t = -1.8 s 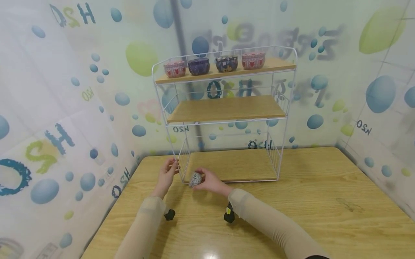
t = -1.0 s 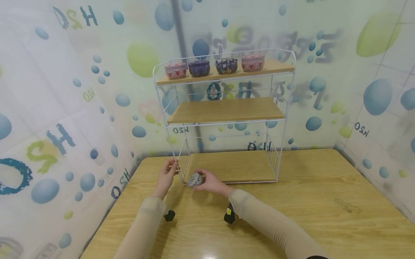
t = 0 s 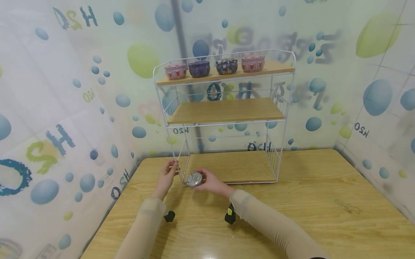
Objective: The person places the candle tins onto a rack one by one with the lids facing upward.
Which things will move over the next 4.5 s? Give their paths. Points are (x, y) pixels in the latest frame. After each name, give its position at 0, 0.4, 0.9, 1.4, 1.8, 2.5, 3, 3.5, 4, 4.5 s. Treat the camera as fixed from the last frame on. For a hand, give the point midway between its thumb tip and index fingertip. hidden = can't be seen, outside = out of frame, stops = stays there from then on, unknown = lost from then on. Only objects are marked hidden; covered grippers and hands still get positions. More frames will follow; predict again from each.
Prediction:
black-and-white patterned candle tin: (195, 179) (196, 179) (197, 179) (203, 177) (208, 175) (217, 171) (225, 168) (232, 161) (238, 156) (242, 149)
right hand: (190, 181) (190, 181) (192, 180) (197, 179) (203, 177) (212, 173) (221, 169) (227, 162) (234, 157) (237, 150)

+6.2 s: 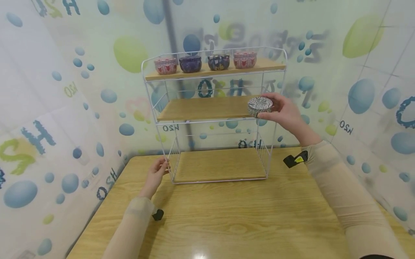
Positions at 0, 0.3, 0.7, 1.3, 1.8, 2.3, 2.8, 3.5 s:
black-and-white patterned candle tin: (260, 106) (267, 94) (277, 73) (277, 60) (272, 58) stops
right hand: (256, 104) (262, 92) (272, 70) (275, 56) (269, 52) (266, 53) (265, 52) (268, 50)

